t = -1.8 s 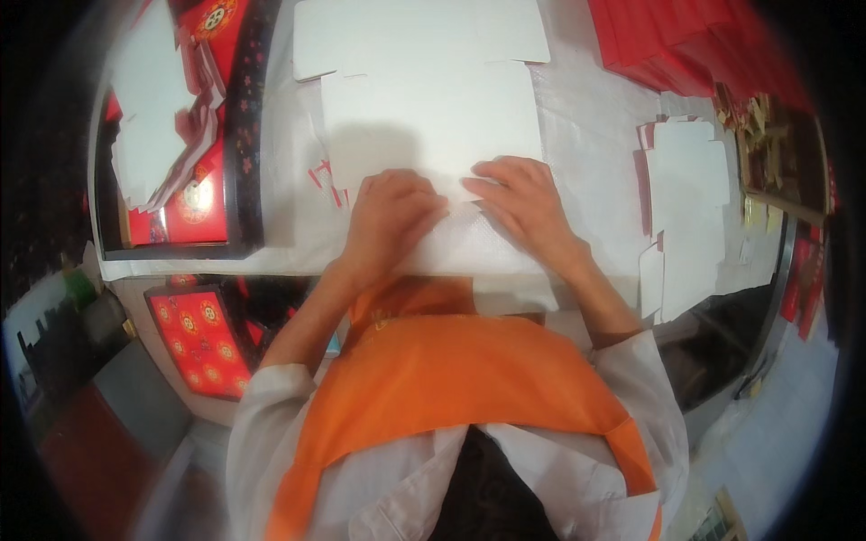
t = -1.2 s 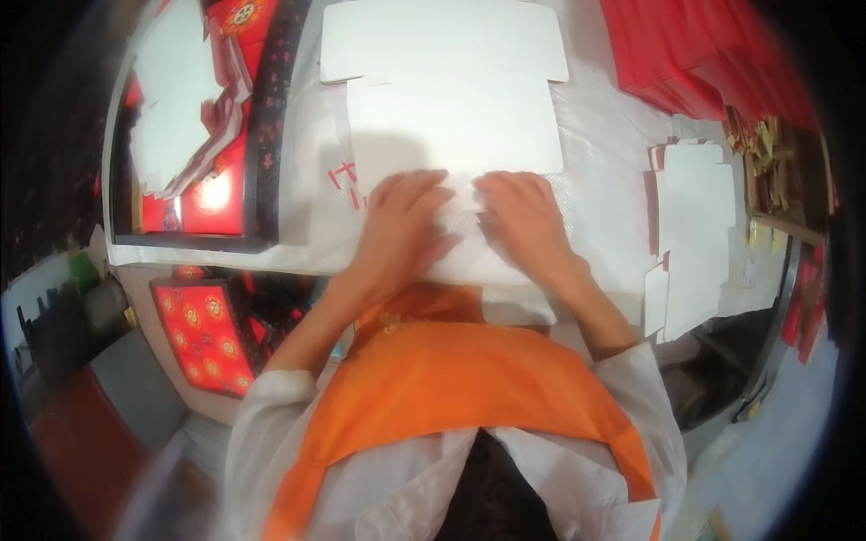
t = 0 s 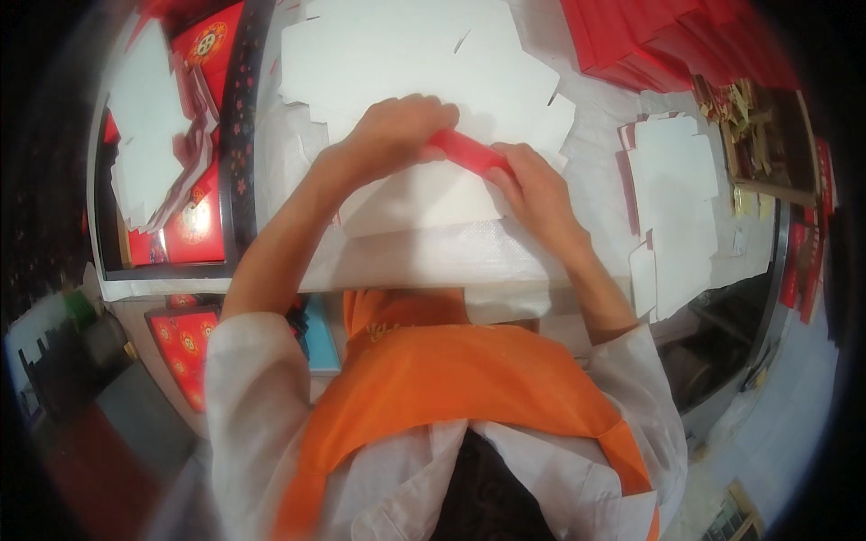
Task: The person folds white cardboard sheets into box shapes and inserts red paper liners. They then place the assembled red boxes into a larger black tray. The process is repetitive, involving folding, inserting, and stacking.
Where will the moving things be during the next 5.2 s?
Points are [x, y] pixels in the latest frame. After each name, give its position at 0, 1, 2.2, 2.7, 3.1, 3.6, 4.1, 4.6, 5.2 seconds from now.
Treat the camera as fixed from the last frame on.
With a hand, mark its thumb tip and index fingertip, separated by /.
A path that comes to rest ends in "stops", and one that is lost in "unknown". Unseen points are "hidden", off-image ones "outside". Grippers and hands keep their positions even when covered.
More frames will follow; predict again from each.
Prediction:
bunch of flat white-and-red box blanks: [436, 97] [431, 120] [417, 141] [415, 142] [416, 142] [416, 139] [424, 147] [416, 106] [421, 129]
left hand: [445, 147]/[442, 128] [410, 191]/[398, 190] [365, 190]/[379, 175] [359, 194]/[383, 177] [353, 182]/[369, 173] [360, 169]/[390, 155] [362, 196]/[377, 170] [388, 157]/[375, 128] [386, 218]/[389, 194]
right hand: [495, 172]/[491, 149] [485, 205]/[482, 192] [497, 187]/[481, 160] [494, 168]/[476, 161] [481, 160]/[473, 159] [487, 163]/[476, 163] [508, 181]/[490, 166] [476, 129]/[479, 114] [486, 194]/[486, 166]

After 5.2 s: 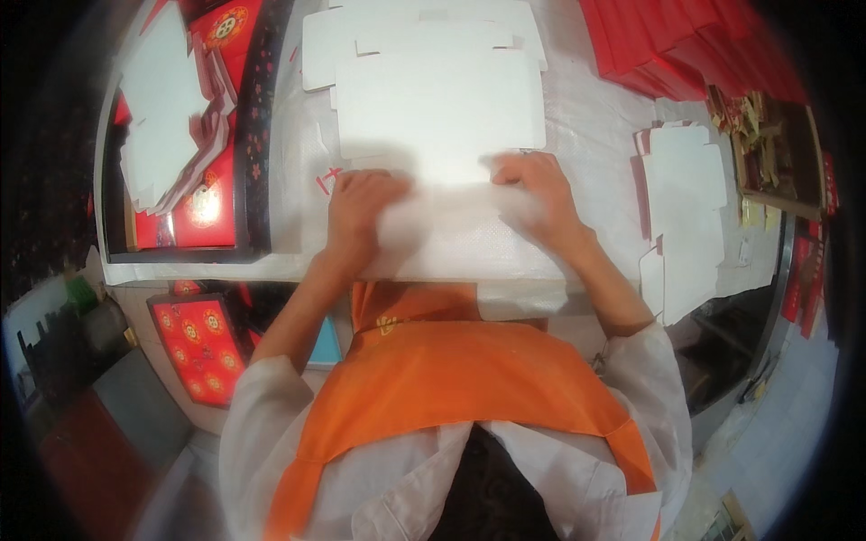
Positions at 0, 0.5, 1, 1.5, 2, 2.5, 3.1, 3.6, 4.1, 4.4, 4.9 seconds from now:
bunch of flat white-and-red box blanks: [440, 122] [436, 114] [433, 108] [421, 118] [396, 114] [459, 124] [471, 108] [469, 107] [459, 124] [454, 103] [421, 80]
left hand: [402, 210]/[406, 185] [441, 172]/[440, 111] [472, 186]/[443, 153] [446, 229]/[458, 204] [418, 257]/[432, 216] [357, 160]/[389, 131] [439, 170]/[447, 147] [427, 173]/[423, 159] [426, 193]/[415, 192] [373, 171]/[358, 150] [349, 114]/[346, 99]
right hand: [502, 190]/[504, 162] [497, 170]/[504, 158] [490, 183]/[494, 175] [490, 223]/[488, 202] [490, 229]/[489, 203] [633, 184]/[609, 182] [512, 190]/[529, 130] [484, 175]/[485, 165] [482, 192]/[481, 183] [481, 182]/[484, 174] [490, 212]/[490, 181]

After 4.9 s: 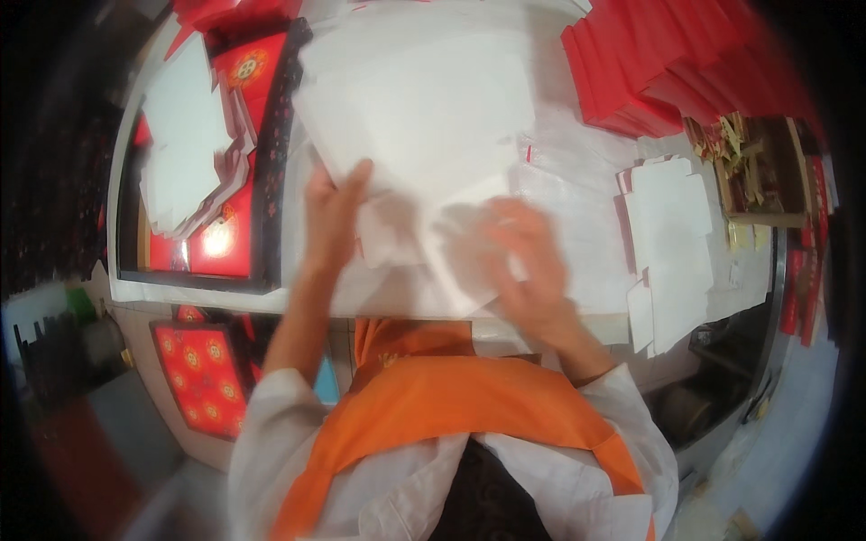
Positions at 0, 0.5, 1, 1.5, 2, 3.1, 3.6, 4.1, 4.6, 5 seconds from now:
bunch of flat white-and-red box blanks: [426, 135] [463, 189] [451, 180] [453, 186] [462, 171] [464, 157] stops
red folding gift box: hidden hidden hidden hidden hidden [471, 233] [456, 246] [454, 249] [453, 250] [454, 264]
left hand: [363, 162]/[360, 148] [454, 73]/[459, 30] [330, 186]/[304, 161] [326, 186]/[317, 169] [297, 157]/[301, 150] [370, 255]/[373, 187] [444, 228]/[430, 216] [443, 235]/[427, 224] [444, 232]/[430, 226] [455, 248]/[450, 240]
right hand: [484, 252]/[483, 224] [556, 197]/[555, 180] [565, 206]/[568, 185] [568, 209]/[571, 186] [561, 205]/[577, 182] [577, 212]/[579, 189] [524, 206]/[506, 191] [500, 216]/[483, 201] [499, 227]/[488, 204] [494, 246]/[490, 215]

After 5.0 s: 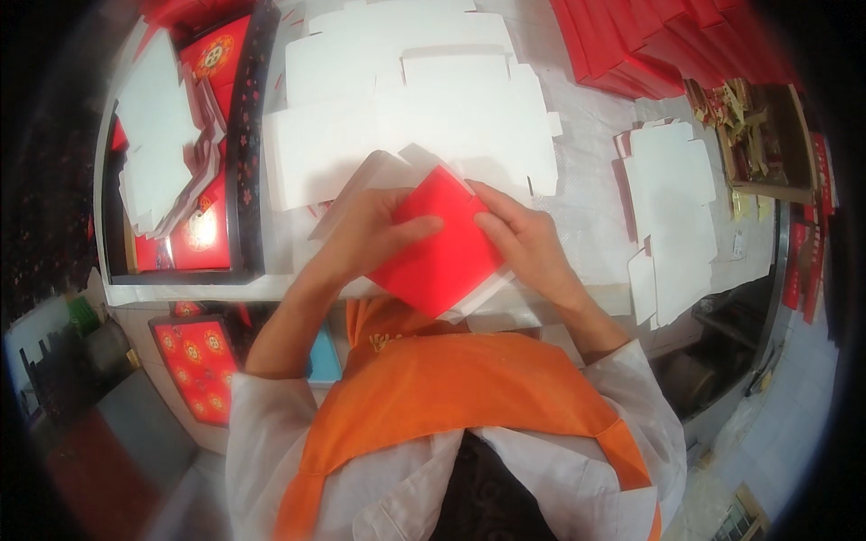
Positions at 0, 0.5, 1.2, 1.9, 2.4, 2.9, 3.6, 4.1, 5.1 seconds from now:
red folding gift box: [437, 239] [436, 242] [432, 241] [447, 264] [444, 289] [445, 290] [456, 300] [370, 175] [416, 177]
left hand: [437, 223]/[433, 213] [436, 223]/[436, 215] [433, 215]/[433, 205] [417, 258]/[382, 195] [406, 253]/[382, 240] [409, 240]/[411, 238] [419, 276]/[412, 233] [329, 175]/[306, 150] [374, 192]/[340, 163]
right hand: [480, 217]/[473, 184] [482, 226]/[475, 190] [481, 236]/[474, 193] [506, 236]/[500, 188] [494, 238]/[506, 231] [488, 233]/[483, 230] [489, 235]/[491, 237] [697, 84]/[714, 71] [532, 99]/[560, 77]

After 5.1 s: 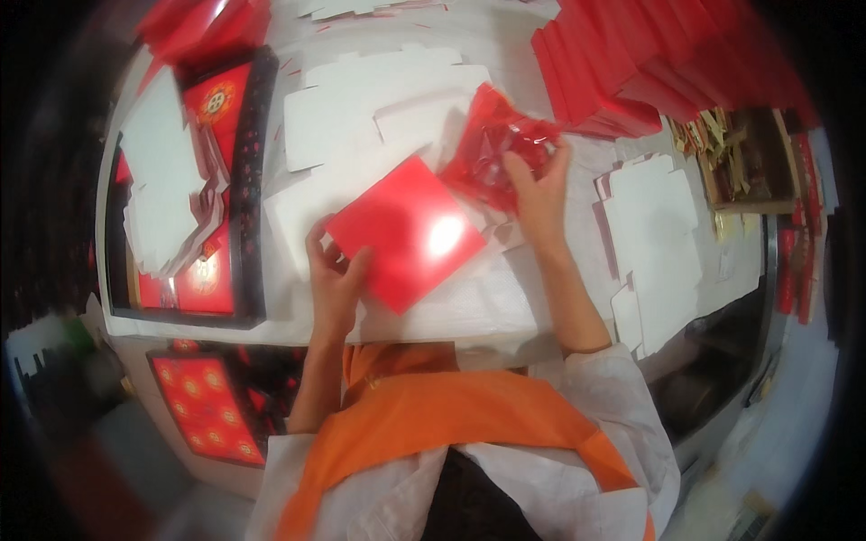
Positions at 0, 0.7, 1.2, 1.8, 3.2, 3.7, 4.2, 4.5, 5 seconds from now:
red folding gift box: [406, 233] [399, 222] [434, 342] [425, 342] [416, 339] [419, 338] [419, 341] [421, 344] [406, 306]
red plastic-wrapped packet: [498, 151] [457, 232] [424, 294] [418, 302] hidden hidden hidden hidden hidden
left hand: [367, 248]/[335, 219] [365, 252]/[328, 223] [394, 349]/[375, 303] [365, 291]/[369, 270] [377, 307]/[376, 297] [375, 314]/[378, 310] [377, 323]/[380, 321] [378, 329]/[384, 308] [334, 319]/[294, 279]
right hand: [511, 156]/[537, 129] [514, 208]/[503, 189] [485, 289]/[470, 297] [473, 286]/[457, 278] [449, 295]/[437, 292] [450, 303]/[435, 303] [444, 319]/[433, 313] [451, 325]/[437, 317] [458, 285]/[446, 279]

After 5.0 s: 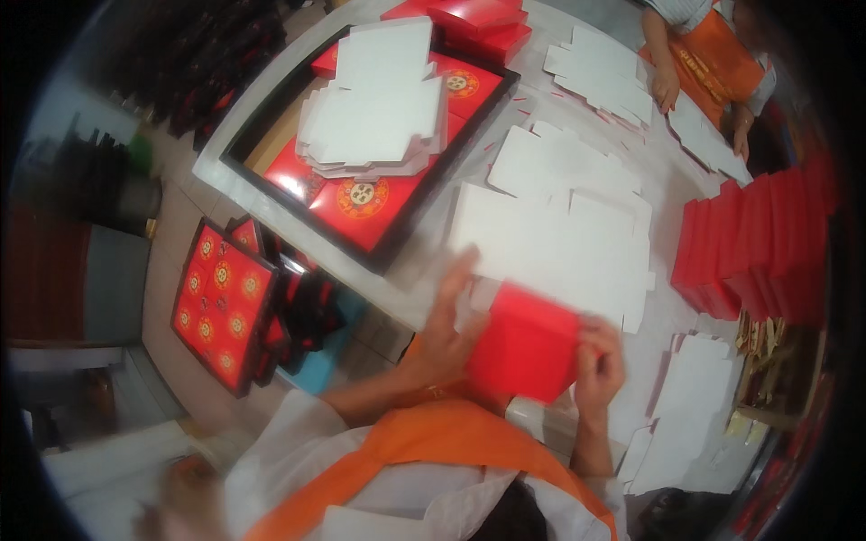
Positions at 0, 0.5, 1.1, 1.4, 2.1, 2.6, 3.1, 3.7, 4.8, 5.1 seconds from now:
red folding gift box: [525, 341] [448, 188] [355, 225] [325, 232] [357, 303] [357, 303] [357, 303] [357, 303] [357, 303] [370, 307]
thick stack of white cardboard blanks: [375, 108] [375, 108] [375, 108] [375, 108] [360, 112] [493, 202] [674, 422] [678, 382] hidden hidden
left hand: [477, 314]/[470, 262] [398, 201]/[393, 182] [294, 206]/[296, 177] [293, 142]/[289, 116] [319, 302]/[312, 295] [294, 270]/[311, 248] [621, 406]/[653, 361] [362, 364]/[362, 358] [373, 309]/[379, 320] [400, 318]/[386, 317]
right hand: [576, 347]/[575, 337] [448, 304]/[448, 304] [514, 500]/[563, 482] [508, 354]/[505, 344] [419, 107]/[420, 106] [552, 238]/[551, 218] [644, 472]/[650, 461] [728, 370]/[737, 353] [401, 157]/[411, 131] [409, 159]/[420, 125]

